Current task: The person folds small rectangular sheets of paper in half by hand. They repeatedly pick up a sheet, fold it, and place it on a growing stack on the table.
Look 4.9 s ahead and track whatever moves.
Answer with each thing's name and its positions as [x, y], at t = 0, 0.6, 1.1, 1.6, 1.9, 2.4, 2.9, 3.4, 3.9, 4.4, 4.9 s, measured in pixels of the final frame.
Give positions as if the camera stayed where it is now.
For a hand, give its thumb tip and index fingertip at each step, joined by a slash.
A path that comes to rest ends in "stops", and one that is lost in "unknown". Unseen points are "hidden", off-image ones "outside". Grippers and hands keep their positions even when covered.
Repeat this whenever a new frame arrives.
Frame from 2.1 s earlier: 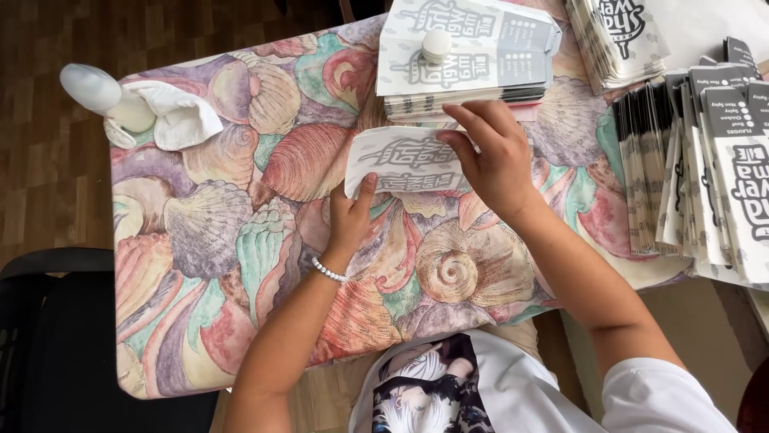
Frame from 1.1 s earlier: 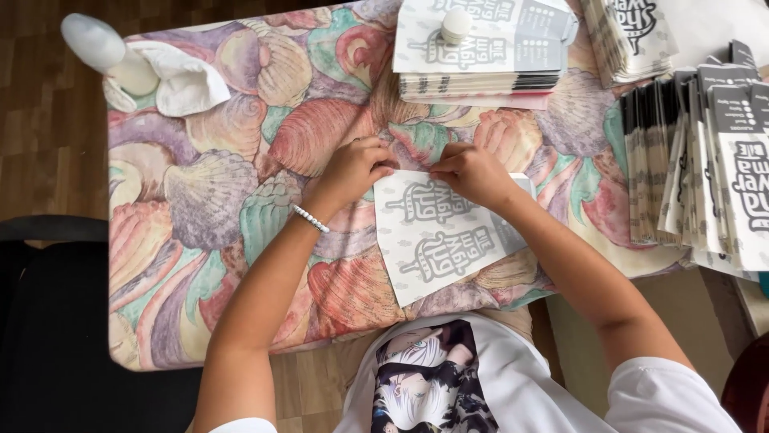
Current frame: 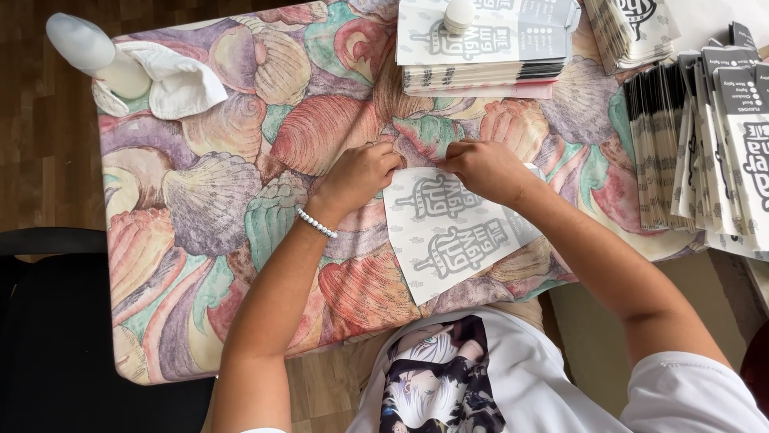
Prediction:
printed paper wrapper sheet: [457, 229] [458, 230] [458, 229] [457, 226] [461, 230] [471, 225] [471, 225] [471, 227] [470, 227] [472, 224] [463, 226]
left hand: [392, 171]/[393, 170] [389, 176]/[396, 176] [388, 174]/[399, 180] [359, 177]/[364, 182] [408, 190]/[424, 166] [414, 193]/[425, 172] [413, 195]/[429, 171] [422, 198]/[446, 173] [425, 194]/[454, 175] [430, 195]/[456, 170] [419, 194]/[428, 172]
right hand: [447, 170]/[452, 176] [454, 173]/[441, 177] [448, 174]/[432, 174] [451, 175]/[429, 178] [449, 172]/[436, 179] [517, 162]/[511, 169] [515, 170]/[499, 170] [518, 176]/[492, 173] [518, 178]/[502, 174] [556, 176]/[548, 173] [519, 184]/[517, 186]

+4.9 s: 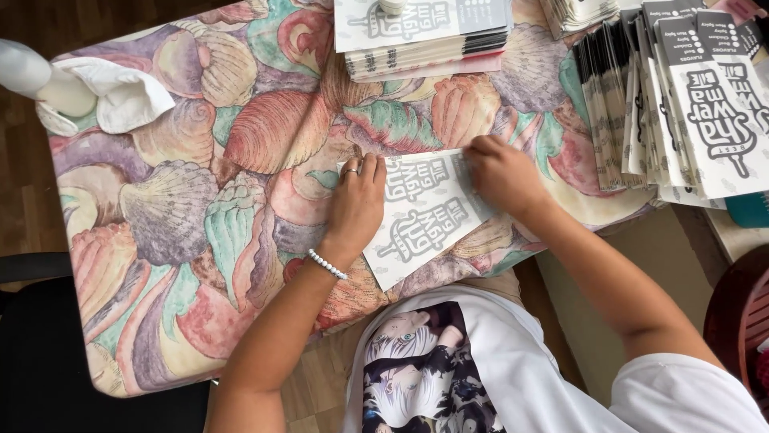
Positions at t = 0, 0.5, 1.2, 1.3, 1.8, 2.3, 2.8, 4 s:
printed paper wrapper sheet: [422, 209] [420, 216] [431, 212] [438, 213] [435, 134] [451, 170] [425, 164] [437, 180]
left hand: [374, 183]/[381, 159] [378, 183]/[392, 162] [445, 195]/[433, 155] [441, 178]/[438, 163] [400, 157]/[402, 160] [365, 180]/[359, 165] [347, 177]/[351, 172] [373, 223]/[378, 221]
right hand: [472, 162]/[472, 164] [412, 173]/[405, 171] [504, 161]/[496, 141] [509, 154]/[522, 120] [482, 153]/[484, 135] [427, 139]/[427, 132] [414, 223]/[414, 221] [409, 214]/[408, 217]

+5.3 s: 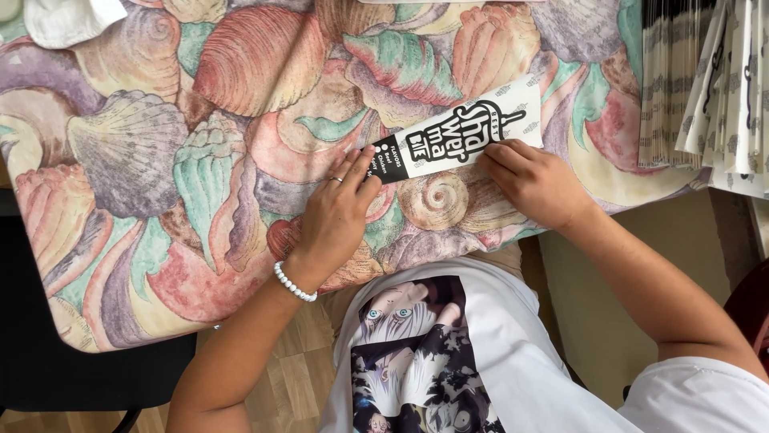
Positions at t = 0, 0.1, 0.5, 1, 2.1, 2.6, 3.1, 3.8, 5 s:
left hand: [362, 188]/[372, 192] [361, 187]/[373, 194] [372, 195]/[404, 177] [369, 194]/[406, 179] [376, 182]/[405, 178] [381, 194]/[423, 175] [359, 190]/[382, 175] [378, 189]/[397, 167] [398, 172]/[409, 151]
right hand: [489, 166]/[487, 164] [497, 162]/[494, 163] [445, 178]/[441, 173] [506, 161]/[499, 159] [489, 99]/[479, 100] [476, 172]/[478, 172] [521, 157]/[521, 160] [523, 162]/[518, 160] [418, 133]/[417, 131]

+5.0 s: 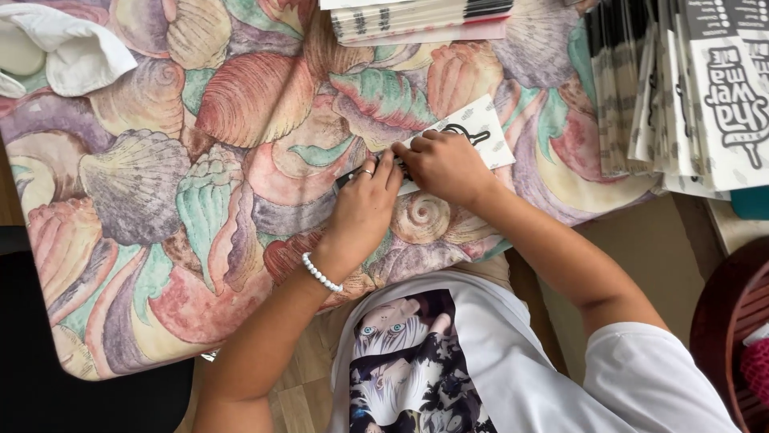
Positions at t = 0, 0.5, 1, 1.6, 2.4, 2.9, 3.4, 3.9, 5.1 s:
printed paper wrapper sheet: [442, 150] [430, 149] [434, 154] [457, 163] [465, 163] [489, 226] [467, 229] [503, 197] [709, 54]
left hand: [384, 191]/[394, 171] [380, 195]/[425, 168] [367, 190]/[389, 168] [404, 165]/[409, 169] [410, 156]/[413, 150] [410, 197]/[374, 217] [405, 201]/[365, 226] [340, 172]/[354, 173] [358, 3]/outside
right hand: [401, 155]/[400, 154] [490, 91]/[490, 113] [480, 185]/[473, 184] [426, 185]/[437, 134] [483, 147]/[490, 147] [502, 197]/[517, 203] [487, 208]/[500, 213] [547, 174]/[546, 189] outside

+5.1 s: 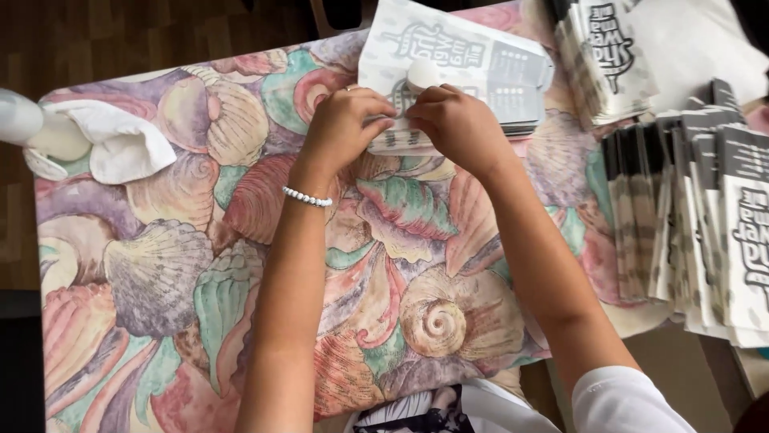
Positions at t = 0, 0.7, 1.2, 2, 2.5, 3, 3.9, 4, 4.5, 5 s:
printed paper wrapper sheet: [454, 66] [450, 69] [453, 66] [452, 75] [455, 71] [454, 72] [454, 69] [453, 66] [432, 87] [444, 42]
small white round jar: [422, 75] [422, 75] [422, 75] [422, 75] [422, 75] [422, 75] [422, 75] [422, 75] [458, 63] [426, 65]
left hand: [389, 125]/[394, 119] [384, 108]/[386, 97] [385, 104]/[358, 89] [386, 100]/[378, 76] [392, 97]/[385, 91] [382, 98]/[374, 92] [381, 100]/[364, 50] [381, 108]/[373, 75] [382, 90]/[363, 98] [380, 48]/[373, 55]
right hand: [413, 124]/[410, 119] [416, 113]/[418, 115] [420, 96]/[424, 101] [430, 103]/[416, 102] [405, 115]/[411, 111] [409, 109]/[415, 107] [411, 108]/[415, 107] [417, 90]/[421, 92] [457, 60]/[465, 52] [455, 98]/[463, 82]

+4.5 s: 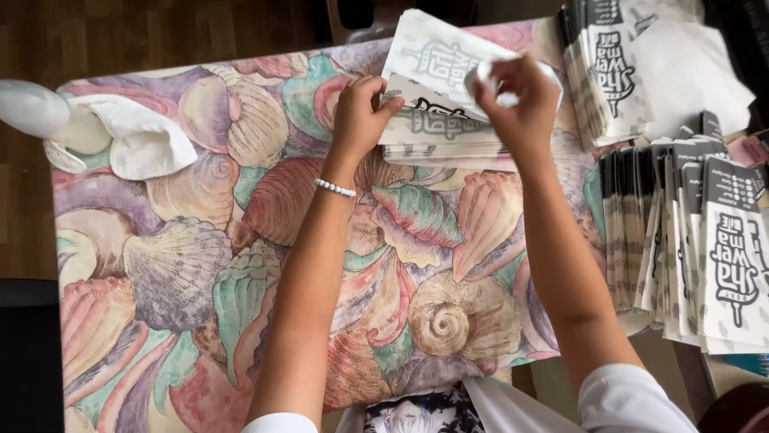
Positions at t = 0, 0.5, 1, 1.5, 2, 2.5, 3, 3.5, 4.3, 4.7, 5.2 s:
printed paper wrapper sheet: [451, 99] [471, 67] [441, 187] [443, 220] [436, 207] [438, 221] [449, 261] [437, 297] [437, 300] [435, 303] [432, 304]
small white round jar: [481, 81] [448, 80] stops
left hand: [404, 99]/[386, 106] [416, 68]/[408, 73] [329, 220]/[343, 187] [378, 220]/[374, 204] [379, 223]/[378, 210] [386, 230]/[385, 226] [398, 274]/[404, 264] [387, 245]/[390, 236] [378, 237]/[378, 238] [377, 238]/[380, 243] [378, 240]/[376, 248]
right hand: [482, 80]/[490, 74] [477, 115]/[485, 100] [486, 178]/[497, 175] [504, 199]/[522, 155] [489, 197]/[504, 161] [482, 190]/[501, 164] [463, 201]/[468, 204] [431, 241]/[425, 238] [441, 248]/[425, 240] [436, 249]/[416, 245] [434, 250]/[415, 246]

